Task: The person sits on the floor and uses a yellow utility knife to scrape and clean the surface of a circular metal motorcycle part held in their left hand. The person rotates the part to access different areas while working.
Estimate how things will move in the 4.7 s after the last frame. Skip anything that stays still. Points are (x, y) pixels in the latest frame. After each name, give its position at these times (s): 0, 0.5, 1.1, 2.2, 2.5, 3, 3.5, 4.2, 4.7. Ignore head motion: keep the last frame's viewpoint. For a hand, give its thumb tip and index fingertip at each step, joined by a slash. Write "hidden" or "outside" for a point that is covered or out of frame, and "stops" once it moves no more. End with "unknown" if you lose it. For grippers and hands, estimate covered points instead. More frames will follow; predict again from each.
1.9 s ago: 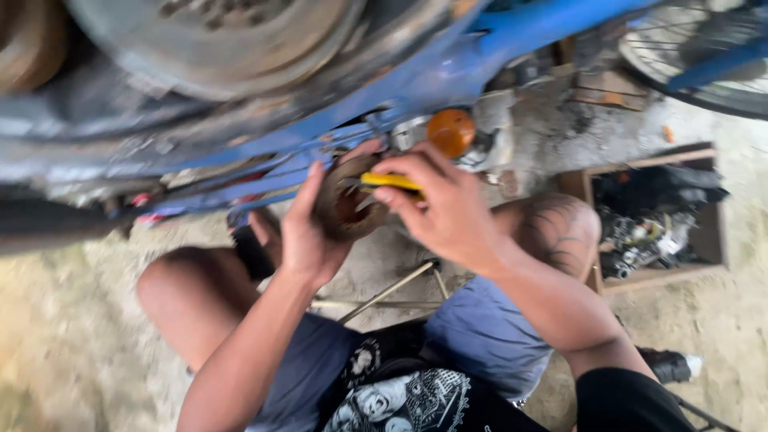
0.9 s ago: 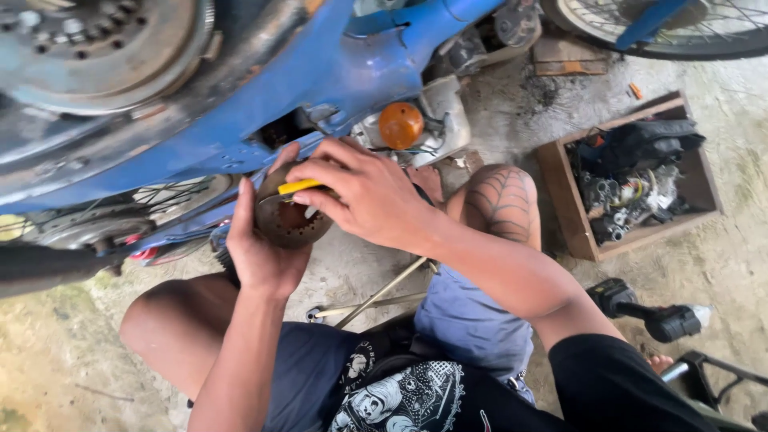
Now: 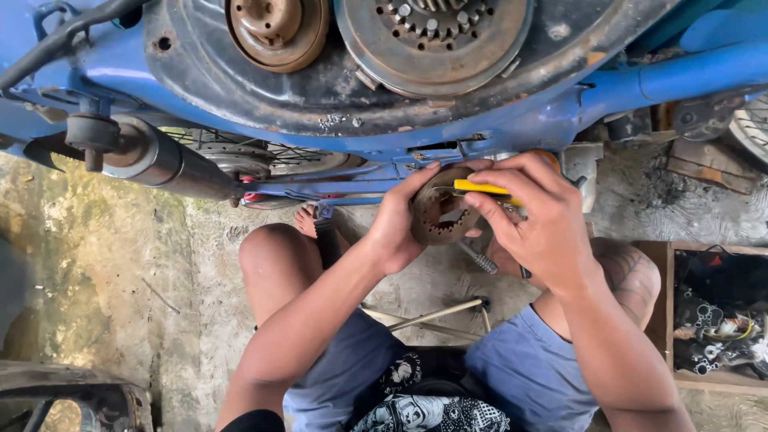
rusty perforated metal ring: (445, 205) (443, 207) (444, 208) (449, 208) (448, 207) (409, 208) (425, 198) (419, 191) (421, 190)
yellow utility knife: (490, 190) (480, 195) (472, 200) (490, 194) (517, 184) (505, 199) (511, 195) (504, 196) (498, 201)
left hand: (441, 163)/(478, 165) (435, 164)/(475, 161) (437, 163)/(478, 162) (423, 149)/(480, 169) (432, 159)/(476, 176) (392, 165)/(441, 169) (402, 155)/(455, 164) (387, 157)/(432, 163) (388, 151)/(437, 156)
right hand: (461, 193)/(466, 183) (457, 197)/(458, 187) (455, 201)/(455, 189) (467, 203)/(465, 192) (490, 185)/(493, 171) (503, 202)/(495, 188) (501, 201)/(498, 178) (492, 200)/(485, 178) (489, 201)/(477, 185)

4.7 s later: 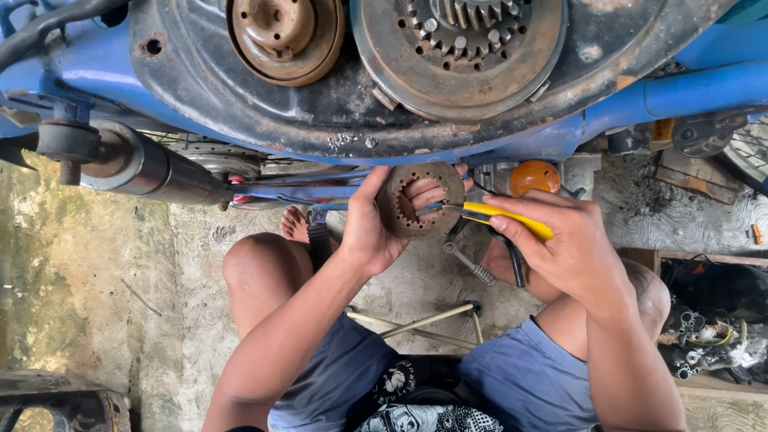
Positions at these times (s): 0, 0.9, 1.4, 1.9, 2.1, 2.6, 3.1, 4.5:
rusty perforated metal ring: (421, 200) (423, 199) (423, 200) (426, 199) (429, 199) (449, 220) (444, 209) (426, 196)
yellow utility knife: (504, 217) (503, 222) (502, 225) (506, 225) (507, 227) (522, 237) (527, 230) (504, 232)
left hand: (388, 159)/(439, 166) (393, 160)/(458, 166) (390, 160)/(453, 166) (394, 159)/(460, 166) (399, 160)/(456, 162) (420, 179)/(472, 179) (411, 170)/(466, 167) (388, 161)/(451, 160)
right hand: (494, 217)/(482, 201) (497, 229)/(496, 209) (496, 231)/(497, 210) (501, 228)/(499, 212) (503, 232)/(500, 213) (520, 242)/(514, 225) (517, 238)/(512, 218) (501, 240)/(499, 218)

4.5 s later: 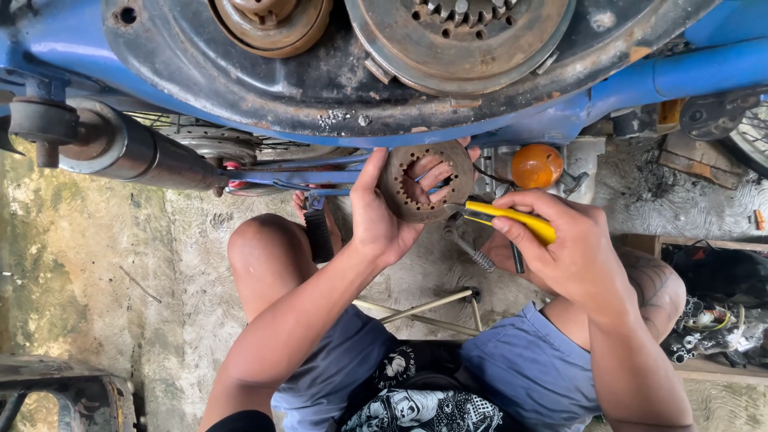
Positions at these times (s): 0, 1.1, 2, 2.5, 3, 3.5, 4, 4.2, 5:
yellow utility knife: (506, 217) (461, 243) (462, 237) (481, 261) (469, 273) (460, 270) (461, 271) (469, 274) (477, 273)
left hand: (387, 143)/(453, 142) (376, 146)/(434, 206) (377, 143)/(466, 142) (373, 145)/(440, 197) (372, 146)/(427, 209) (369, 149)/(466, 148) (372, 147)/(458, 146) (369, 146)/(448, 165) (373, 148)/(434, 209)
right hand: (503, 225)/(501, 202) (466, 255)/(449, 222) (459, 245)/(448, 217) (486, 241)/(462, 205) (457, 250)/(442, 208) (450, 245)/(439, 197) (450, 245)/(451, 196) (455, 245)/(456, 196) (461, 247)/(463, 197)

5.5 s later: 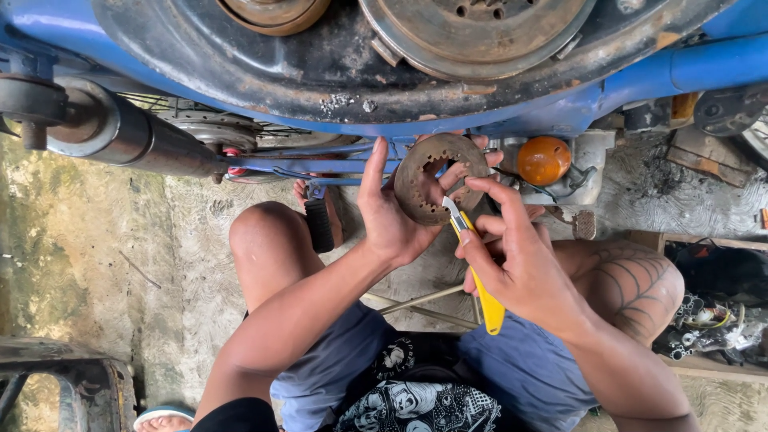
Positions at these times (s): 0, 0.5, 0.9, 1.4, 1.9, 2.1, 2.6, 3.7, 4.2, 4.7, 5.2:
rusty perforated metal ring: (442, 179) (433, 176) (434, 177) (458, 194) (457, 194) (456, 192) (451, 186) (439, 176) stops
yellow utility knife: (475, 264) (500, 221) (494, 229) (507, 203) (508, 203) (509, 202) (510, 203) (481, 236) (488, 228) (494, 223) (494, 222)
left hand: (382, 139)/(463, 138) (369, 135)/(466, 146) (379, 134)/(470, 133) (446, 159)/(490, 153) (449, 163)/(488, 154) (448, 161)/(489, 152) (432, 152)/(478, 131) (403, 134)/(466, 129) (404, 135)/(460, 133) stops
right hand: (462, 238)/(468, 186) (482, 233)/(502, 188) (479, 236)/(478, 208) (491, 210)/(497, 183) (489, 214)/(496, 183) (492, 212)/(499, 181) (491, 209)/(499, 181) (473, 244)/(483, 218) (477, 238)/(491, 216) stops

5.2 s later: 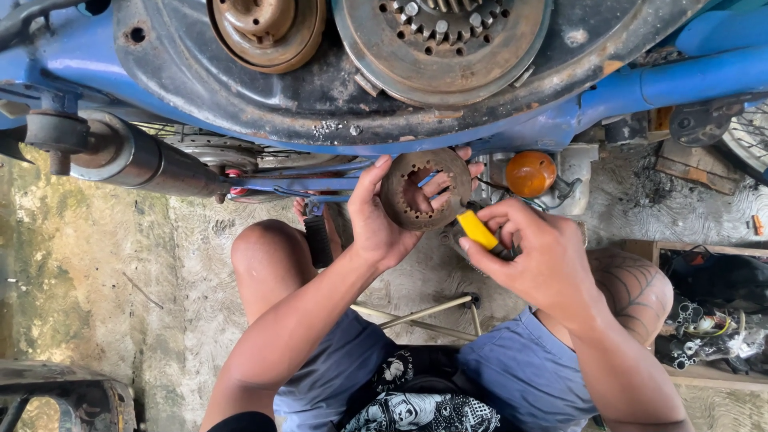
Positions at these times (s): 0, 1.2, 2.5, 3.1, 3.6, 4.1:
yellow utility knife: (482, 233) (465, 241) (467, 239) (472, 238) (475, 238) (476, 244)
left hand: (391, 153)/(446, 153) (392, 155)/(452, 146) (396, 160)/(450, 140) (393, 163)/(448, 141) (392, 160)/(450, 137) (385, 167)/(441, 144)
right hand: (468, 250)/(479, 229) (458, 251)/(463, 229) (457, 253)/(471, 228) (459, 252)/(471, 231) (457, 256)/(472, 236) (467, 258)/(475, 236)

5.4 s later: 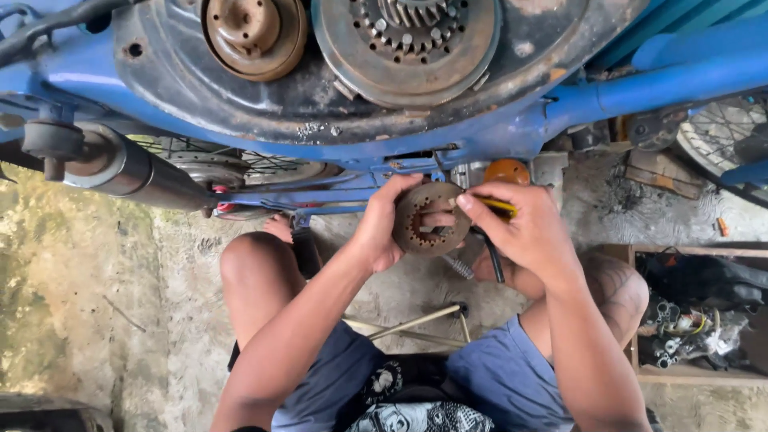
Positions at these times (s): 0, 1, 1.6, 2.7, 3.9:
rusty perforated metal ring: (432, 218) (434, 204) (429, 206) (465, 208) (428, 215)
yellow utility knife: (494, 204) (502, 200) (491, 208) (529, 209) (492, 216)
left hand: (427, 174)/(450, 187) (420, 184)/(441, 185) (424, 184)/(442, 189) (402, 173)/(436, 180) (399, 174)/(464, 173)
right hand: (464, 204)/(459, 202) (471, 184)/(483, 177) (460, 194)/(475, 190) (500, 207)/(505, 202) (473, 215)/(479, 193)

